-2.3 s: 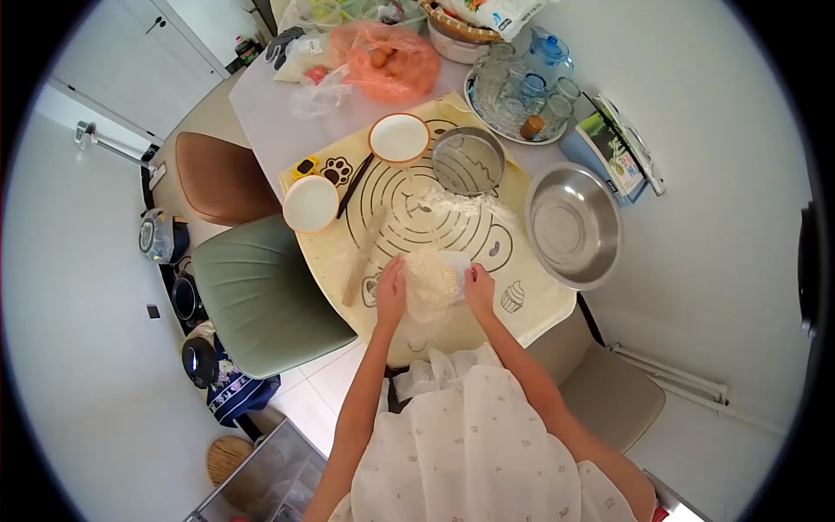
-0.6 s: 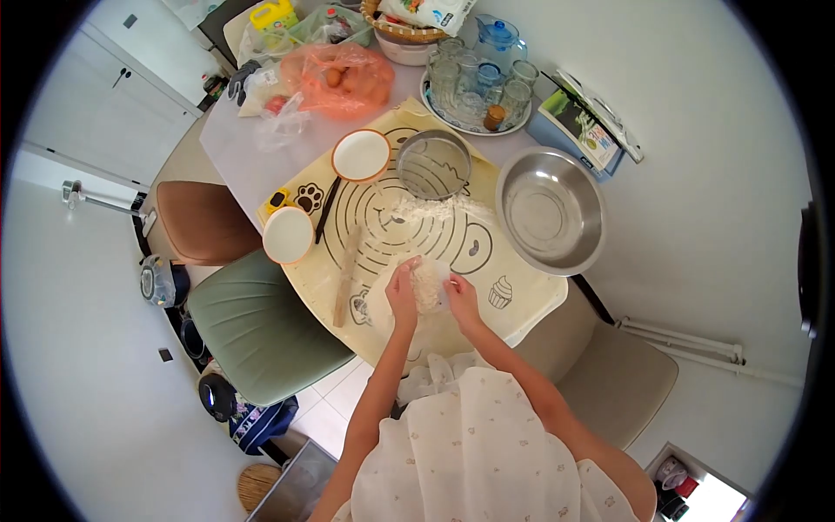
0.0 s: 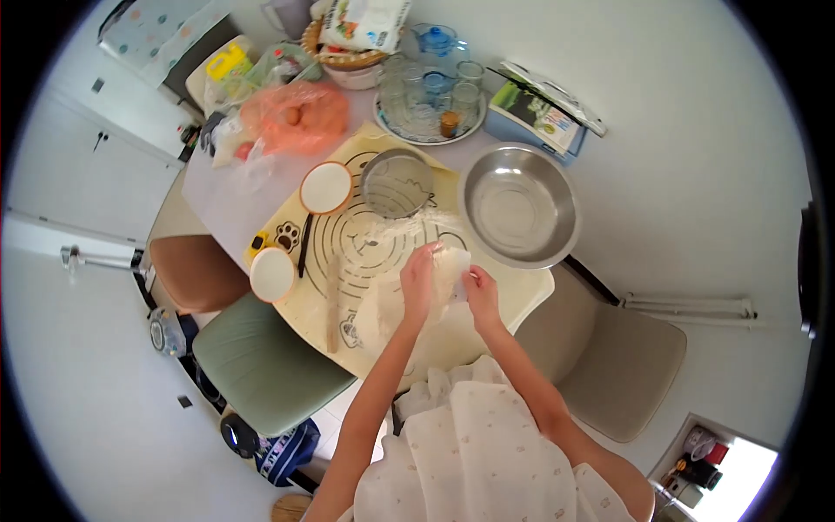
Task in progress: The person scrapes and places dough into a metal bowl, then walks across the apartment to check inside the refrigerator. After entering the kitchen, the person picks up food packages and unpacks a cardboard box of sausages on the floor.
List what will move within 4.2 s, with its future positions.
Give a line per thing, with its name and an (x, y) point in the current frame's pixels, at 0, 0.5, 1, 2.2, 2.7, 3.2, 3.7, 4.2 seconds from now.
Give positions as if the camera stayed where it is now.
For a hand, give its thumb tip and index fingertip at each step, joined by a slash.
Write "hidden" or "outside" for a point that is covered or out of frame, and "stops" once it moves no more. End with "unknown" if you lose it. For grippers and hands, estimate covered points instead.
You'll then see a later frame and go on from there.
white plastic dough scraper: (458, 275) (527, 223) (517, 218) (396, 288) (475, 306) (417, 294) (400, 292) (414, 275)
heap of flour: (445, 274) (510, 223) (500, 220) stops
left hand: (428, 255)/(438, 248) (513, 194)/(519, 194) (493, 190)/(498, 184) (364, 325)/(356, 311) (379, 303)/(379, 291) (371, 295)/(375, 287) (375, 283)/(378, 272) (398, 278)/(390, 249)
right hand: (464, 274)/(462, 270) (537, 221)/(538, 218) (531, 218)/(532, 213) (399, 275)/(396, 268) (488, 304)/(491, 300) (425, 288)/(430, 292) (403, 289)/(407, 287) (425, 276)/(425, 275)

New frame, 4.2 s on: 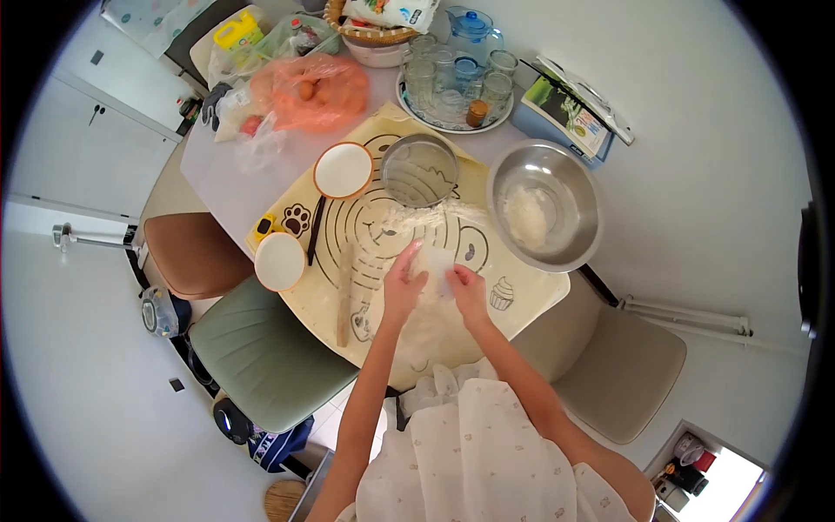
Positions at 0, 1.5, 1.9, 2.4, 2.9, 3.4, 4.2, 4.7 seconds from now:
white plastic dough scraper: (437, 270) (539, 223) (538, 208) (540, 227) (456, 277) (386, 303) (420, 287) (405, 289)
left hand: (424, 275)/(416, 243) (510, 197)/(517, 187) (509, 206)/(517, 197) (491, 217)/(496, 206) (388, 288)/(389, 287) (367, 324)/(362, 310) (373, 307)/(373, 295) (386, 299)/(386, 278)
right hand: (449, 273)/(448, 271) (555, 231)/(546, 223) (551, 214)/(546, 207) (558, 231)/(552, 221) (469, 271)/(471, 261) (399, 293)/(387, 286) (429, 276)/(432, 270) (414, 279)/(413, 277)

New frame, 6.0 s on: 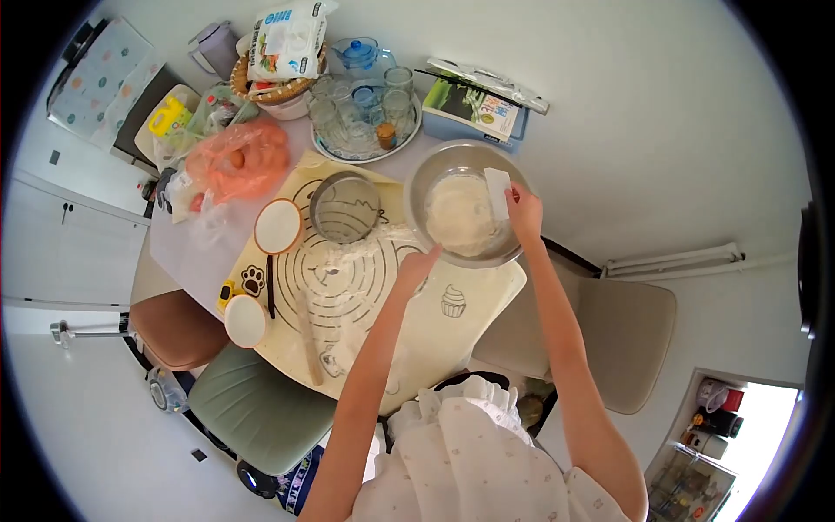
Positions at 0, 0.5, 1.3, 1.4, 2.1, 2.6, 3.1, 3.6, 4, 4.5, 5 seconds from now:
white plastic dough scraper: (497, 193) (484, 224) (477, 260) (478, 260) (476, 261) (477, 262) (476, 264) (425, 289) (358, 302) (319, 305) (316, 302)
large stainless steel bowl: (470, 204) (446, 254) (432, 278) stops
heap of flour: (461, 213) (437, 261) (425, 281) stops
left hand: (442, 251)/(426, 269) (410, 298)/(407, 313) (450, 276)/(450, 273) (450, 276)/(449, 272) (443, 279)/(441, 275) (441, 278)/(434, 277) (439, 280)/(434, 279) (330, 275)/(327, 277) (309, 300)/(309, 304) (293, 379)/(298, 362) (224, 464)/(220, 448)
right hand: (509, 191)/(510, 185) (497, 220)/(498, 212) (496, 259)/(499, 250) (496, 260)/(500, 251) (495, 258)/(497, 252) (495, 258)/(498, 250) (492, 260)/(495, 251) (436, 279)/(439, 268) (358, 302)/(359, 292) (324, 315)/(326, 291) (256, 435)/(249, 428)

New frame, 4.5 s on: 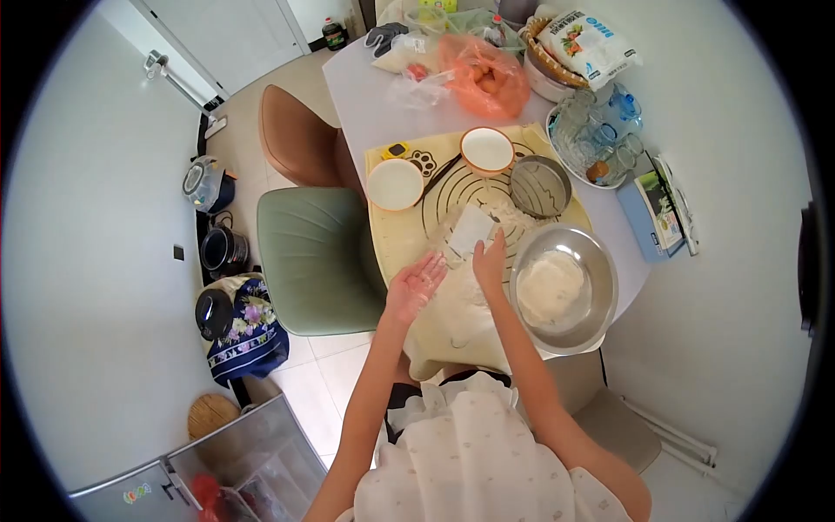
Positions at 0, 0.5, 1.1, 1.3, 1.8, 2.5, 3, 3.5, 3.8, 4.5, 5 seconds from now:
white door with black handle: (228, 29) (228, 29) (228, 29) (228, 29) (228, 29) (228, 29) (228, 29) outside outside outside (164, 27)
left hand: (415, 264)/(432, 255) (256, 277)/(273, 259) (196, 235)/(194, 233) (197, 166)/(194, 166) (196, 106)/(194, 106) (235, 28)/(234, 27) (245, 8)/(244, 6) (251, 13)/(250, 11) (256, 13)/(255, 11) outside (265, 5)/(265, 4)
right hand: (481, 241)/(499, 227) (332, 279)/(322, 269) (242, 194)/(241, 193) (225, 148)/(224, 149) (205, 84)/(209, 84) (253, 28)/(256, 29) outside outside outside outside outside

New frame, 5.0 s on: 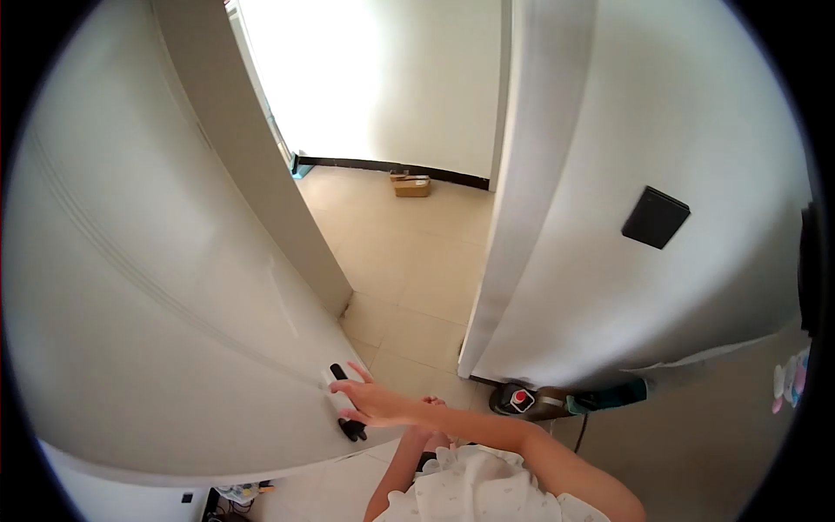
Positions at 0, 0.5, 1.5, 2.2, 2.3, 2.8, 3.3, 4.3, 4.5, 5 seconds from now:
white door with black handle: (163, 287) (170, 303) (207, 247) (207, 247) (207, 247) hidden hidden hidden hidden hidden
left hand: (430, 396)/(430, 398) (392, 360)/(392, 363) (366, 264)/(366, 263) (352, 192)/(350, 192) (345, 177)/(343, 177) (311, 166)/(311, 164) (289, 160)/(290, 158) (224, 181)/(223, 180) (208, 185)/(207, 183) (182, 211)/(180, 210)
right hand: (342, 407)/(334, 388) (293, 442)/(280, 425) (382, 225)/(379, 228) (373, 179)/(372, 185) (364, 168)/(362, 175) (342, 151)/(338, 156) (308, 141)/(307, 146) (235, 160)/(235, 162) (216, 167)/(216, 169) (182, 196)/(183, 198)

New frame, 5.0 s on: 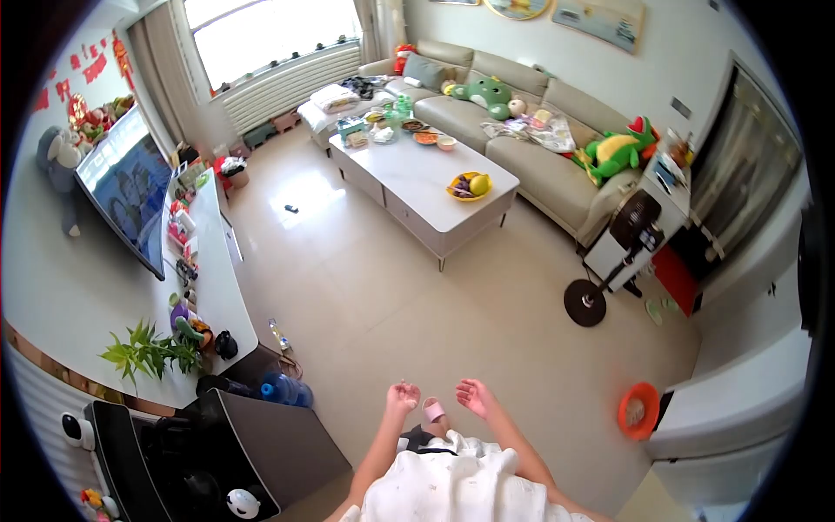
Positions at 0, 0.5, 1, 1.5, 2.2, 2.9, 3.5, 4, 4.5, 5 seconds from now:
left hand: (401, 384)/(401, 383) (373, 296)/(372, 293) (330, 221)/(328, 218) (291, 176)/(291, 174) (268, 147)/(268, 144) (246, 128)/(246, 126) (249, 119)/(248, 117) (235, 122)/(234, 121) (226, 125)/(226, 124) (237, 131)/(237, 130)
right hand: (469, 381)/(462, 382) (465, 267)/(461, 269) (367, 182)/(364, 186) (330, 151)/(328, 156) (286, 125)/(284, 128) (263, 117)/(261, 119) (258, 109)/(257, 111) (243, 113)/(243, 114) (231, 118)/(231, 119) (234, 130)/(235, 131)

